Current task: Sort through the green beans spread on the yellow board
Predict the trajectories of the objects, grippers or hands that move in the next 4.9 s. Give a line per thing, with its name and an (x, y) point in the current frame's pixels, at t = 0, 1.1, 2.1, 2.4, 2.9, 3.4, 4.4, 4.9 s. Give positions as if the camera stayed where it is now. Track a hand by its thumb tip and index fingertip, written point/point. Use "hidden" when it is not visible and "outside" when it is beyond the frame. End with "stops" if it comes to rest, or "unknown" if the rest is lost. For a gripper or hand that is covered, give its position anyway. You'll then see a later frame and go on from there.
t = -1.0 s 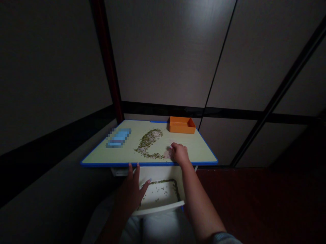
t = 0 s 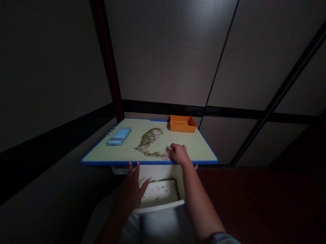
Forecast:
right hand: (171, 149)/(170, 151) (174, 146)/(173, 147) (172, 145)/(170, 147) (172, 147)/(171, 149) (173, 146)/(172, 149) (172, 148)/(171, 150) (176, 148)/(175, 150) (176, 145)/(175, 147)

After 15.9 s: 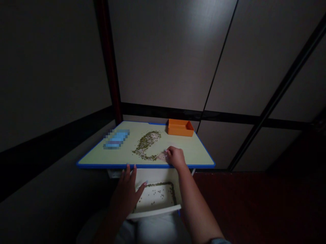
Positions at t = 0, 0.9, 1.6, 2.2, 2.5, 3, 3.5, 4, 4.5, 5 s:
small translucent pink scraper: (163, 156) (167, 154) (172, 151) (166, 150) (164, 154) (170, 151) (170, 151) (166, 149) (161, 151) (168, 154)
right hand: (167, 151)/(166, 153) (172, 149)/(171, 151) (177, 148)/(176, 150) (171, 146)/(170, 148) (168, 149)/(167, 151) (175, 147)/(174, 149) (175, 147)/(174, 150) (171, 145)/(171, 147) (165, 147)/(164, 147) (172, 149)/(171, 151)

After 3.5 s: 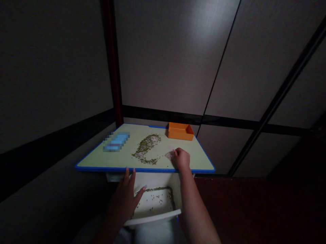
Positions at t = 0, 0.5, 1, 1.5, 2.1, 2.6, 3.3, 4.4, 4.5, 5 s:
small translucent pink scraper: (170, 155) (167, 152) (161, 154) (168, 158) (166, 163) (166, 160) (165, 159) (161, 160) (158, 162) (167, 157)
right hand: (175, 151)/(174, 154) (172, 149)/(171, 151) (165, 150)/(164, 151) (173, 153)/(172, 154) (170, 158)/(168, 161) (171, 155)/(170, 157) (170, 154)/(169, 156) (165, 155)/(163, 157) (163, 156)/(162, 159) (172, 152)/(171, 154)

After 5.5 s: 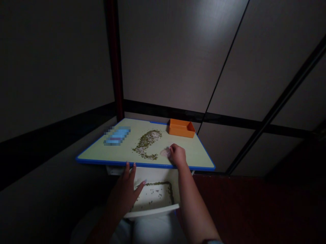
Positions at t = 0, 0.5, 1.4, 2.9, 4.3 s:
small translucent pink scraper: (166, 152) (162, 147) (166, 155) (165, 158) (157, 156)
right hand: (170, 148)/(169, 149) (166, 144)/(166, 145) (170, 150)/(169, 152) (169, 153)/(168, 155) (161, 152)/(160, 154)

